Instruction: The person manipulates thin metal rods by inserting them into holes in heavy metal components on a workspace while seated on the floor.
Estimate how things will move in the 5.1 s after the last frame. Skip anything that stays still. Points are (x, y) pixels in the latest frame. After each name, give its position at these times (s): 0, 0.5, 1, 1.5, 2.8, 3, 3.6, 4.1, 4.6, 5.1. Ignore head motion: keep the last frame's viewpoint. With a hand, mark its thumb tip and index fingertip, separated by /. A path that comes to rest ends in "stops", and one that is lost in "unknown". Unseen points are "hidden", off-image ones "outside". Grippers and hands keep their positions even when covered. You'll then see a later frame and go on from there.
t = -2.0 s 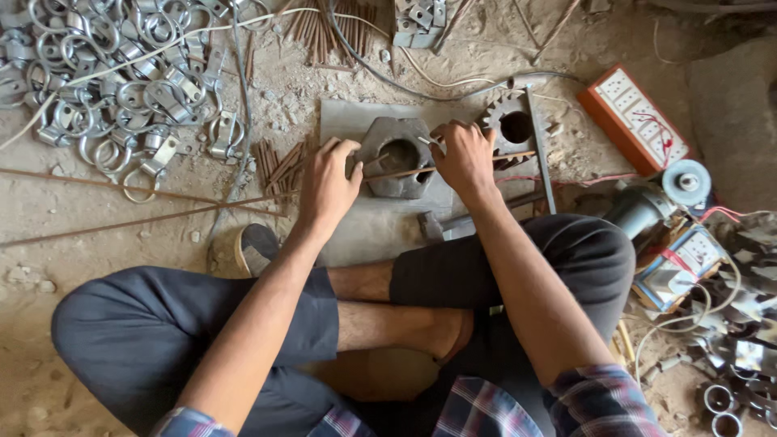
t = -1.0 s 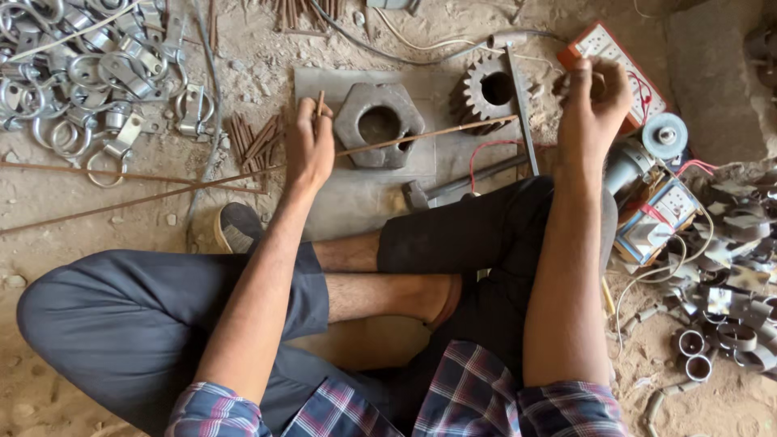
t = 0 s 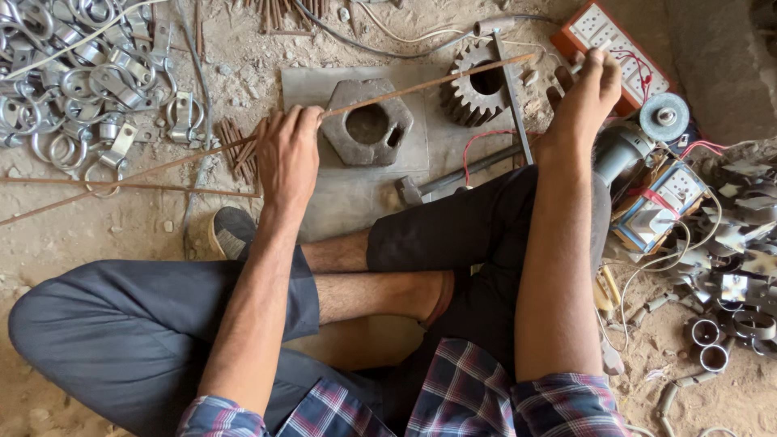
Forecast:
long thin rusty rod: (249, 140) (244, 154) (249, 155) (262, 167) (255, 180) (244, 176) (260, 162) (273, 159) stops
short rusty rod piece: (322, 133) (312, 125) (322, 129) (323, 116) (441, 133) (437, 119) (439, 110) stops
small white chalk stick: (603, 46) (565, 64) (541, 71) (569, 55) (551, 55) stops
left hand: (313, 118)/(314, 108) (314, 129)/(314, 117) (321, 134)/(321, 126) (331, 133)/(329, 116) (430, 137)/(432, 128) (426, 125)/(429, 119) (427, 118)/(428, 106) stops
right hand: (598, 56)/(588, 52) (562, 72)/(552, 61) (544, 79)/(528, 73) (568, 62)/(556, 57) (549, 66)/(536, 61) stops

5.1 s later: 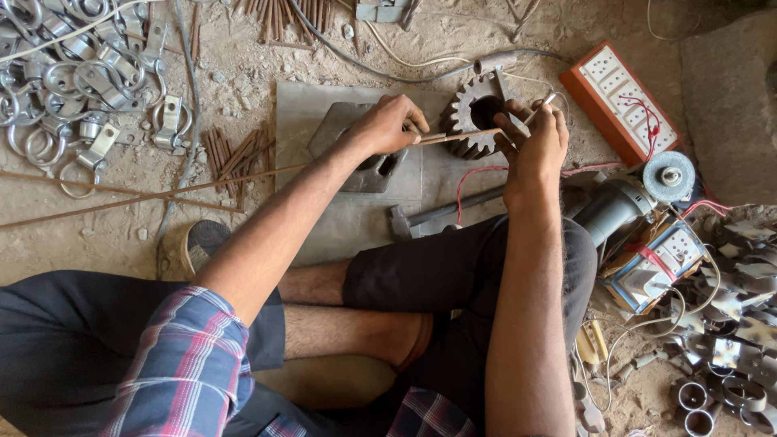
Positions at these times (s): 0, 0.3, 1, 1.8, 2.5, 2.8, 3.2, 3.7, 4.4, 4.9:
small white chalk stick: (549, 98) (548, 98) (547, 98) (547, 100) (548, 99) (547, 98) (482, 133) (404, 173) (403, 176) (385, 162)
right hand: (549, 107)/(535, 102) (548, 106)/(534, 101) (547, 108)/(531, 101) (547, 108)/(531, 102) (547, 108)/(533, 103) (548, 107)/(533, 102) (480, 129)/(474, 131) (395, 176)/(398, 166) (394, 178)/(398, 168) (384, 167)/(388, 157)

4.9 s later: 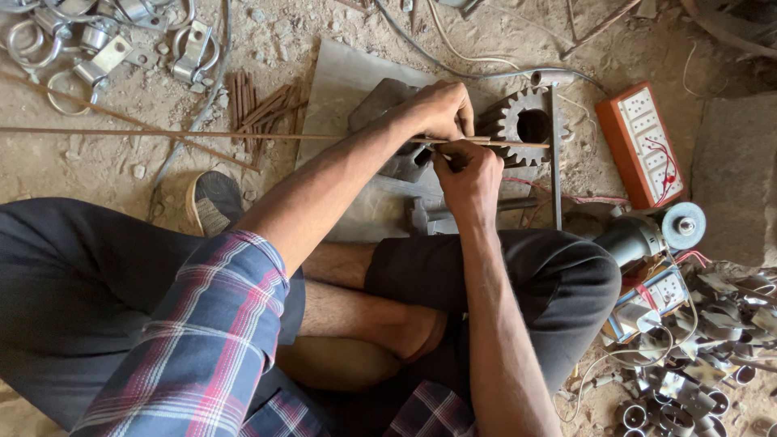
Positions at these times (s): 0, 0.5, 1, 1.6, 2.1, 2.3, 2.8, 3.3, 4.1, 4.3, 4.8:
short rusty rod piece: (476, 138) (476, 138) (476, 138) (476, 139) (477, 140) (476, 139) (477, 139) (478, 137) (477, 140) (475, 141) (389, 63)
small white chalk stick: (437, 151) (431, 146) (430, 142) (425, 152) (430, 143) (429, 143) (429, 141) (429, 143) (430, 143) (427, 159) (445, 125)
left hand: (455, 146)/(467, 132) (456, 145)/(469, 133) (457, 143)/(470, 132) (456, 147)/(469, 135) (457, 145)/(470, 134) (462, 147)/(469, 134) (461, 148)/(469, 134) (460, 146)/(470, 133) (460, 148)/(469, 134) (457, 146)/(470, 134) (390, 81)/(377, 70)
right hand: (436, 156)/(441, 146) (432, 149)/(438, 140) (433, 149)/(439, 139) (432, 153)/(433, 144) (434, 148)/(436, 138) (432, 148)/(434, 138) (434, 147)/(434, 138) (436, 150)/(432, 139) (434, 150)/(433, 141) (435, 153)/(432, 145) (444, 127)/(444, 118)

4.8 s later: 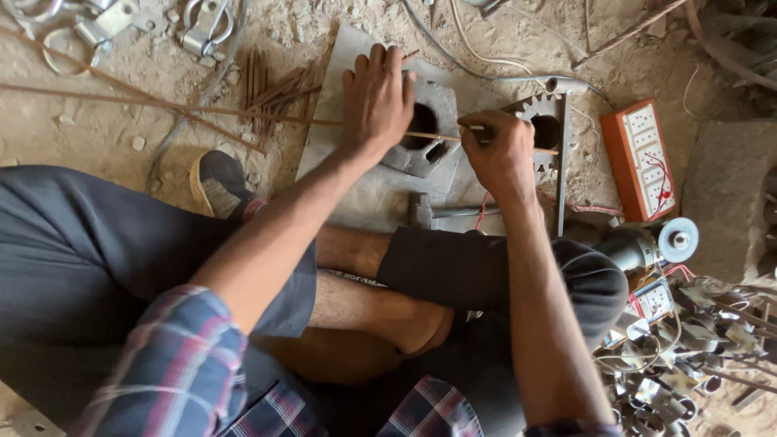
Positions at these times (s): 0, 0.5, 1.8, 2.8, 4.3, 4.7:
long thin rusty rod: (279, 118) (295, 125) (298, 133) (300, 128) (301, 128) (302, 120)
small white chalk stick: (464, 126) (439, 128) (441, 130) (439, 131) (440, 132) (477, 149)
left hand: (408, 74)/(395, 62) (415, 95)/(396, 63) (412, 101)/(394, 66) (409, 97)/(393, 64) stops
right hand: (463, 129)/(464, 120) (444, 128)/(442, 119) (446, 127)/(442, 120) (443, 139)/(446, 130) (447, 144)/(446, 135) (479, 160)/(483, 151)

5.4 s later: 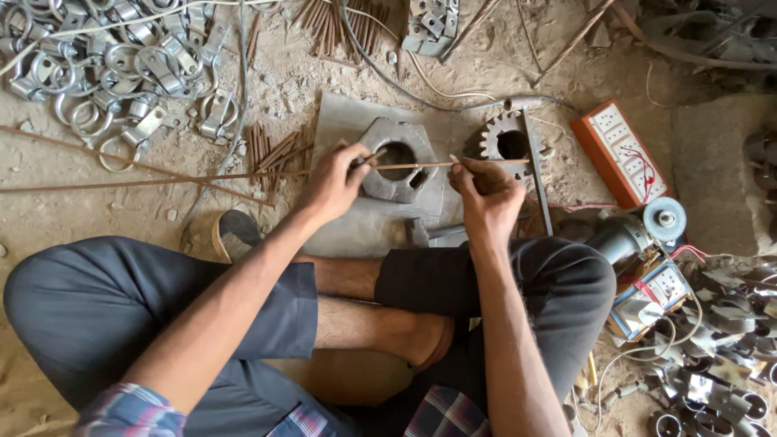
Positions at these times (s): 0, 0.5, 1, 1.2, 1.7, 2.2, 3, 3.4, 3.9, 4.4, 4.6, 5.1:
short rusty rod piece: (370, 158) (349, 125) (356, 78) (322, 67) (313, 111) (368, 137) (337, 138) (358, 104) (383, 135) (391, 158) stops
left hand: (366, 168)/(366, 164) (353, 133)/(350, 133) (366, 93)/(367, 87) (332, 79)/(330, 69) (314, 129)/(308, 118) (367, 152)/(363, 146) (336, 148)/(331, 145) (344, 119)/(341, 104) (376, 145)/(375, 134) (380, 162)/(383, 153) stops
right hand: (458, 167)/(461, 160) (419, 229)/(420, 222) (434, 243)/(435, 239) (426, 233)/(431, 235) (393, 237)/(395, 234) (363, 257)/(371, 249) (362, 270)/(374, 250) (383, 250)/(381, 239) (374, 227)/(375, 226) stops

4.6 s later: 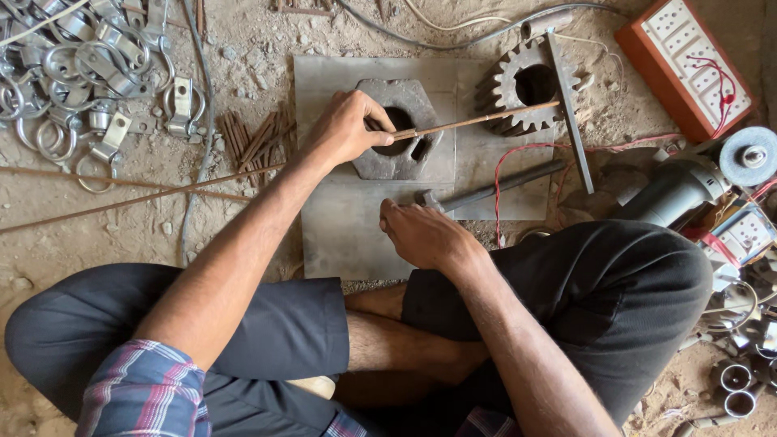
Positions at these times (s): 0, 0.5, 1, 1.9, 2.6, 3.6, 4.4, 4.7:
short rusty rod piece: (403, 134) (401, 135) (401, 139) (402, 147) (377, 120) (371, 118) (380, 111) (365, 125)
small white chalk stick: hidden hidden hidden hidden hidden hidden (543, 276) (569, 213)
left hand: (388, 141)/(392, 128) (389, 139)/(392, 128) (385, 147)/(389, 134) (388, 154)/(394, 141) (369, 130)/(368, 123) (360, 125)/(358, 118) (367, 117)/(366, 107) (351, 136)/(349, 130)
right hand: (388, 222)/(393, 220) (385, 225)/(388, 221) (375, 223)/(386, 217) (377, 232)/(389, 227) (380, 212)/(386, 206) (376, 269)/(401, 259) (553, 279)/(534, 293) (574, 229)/(558, 238)

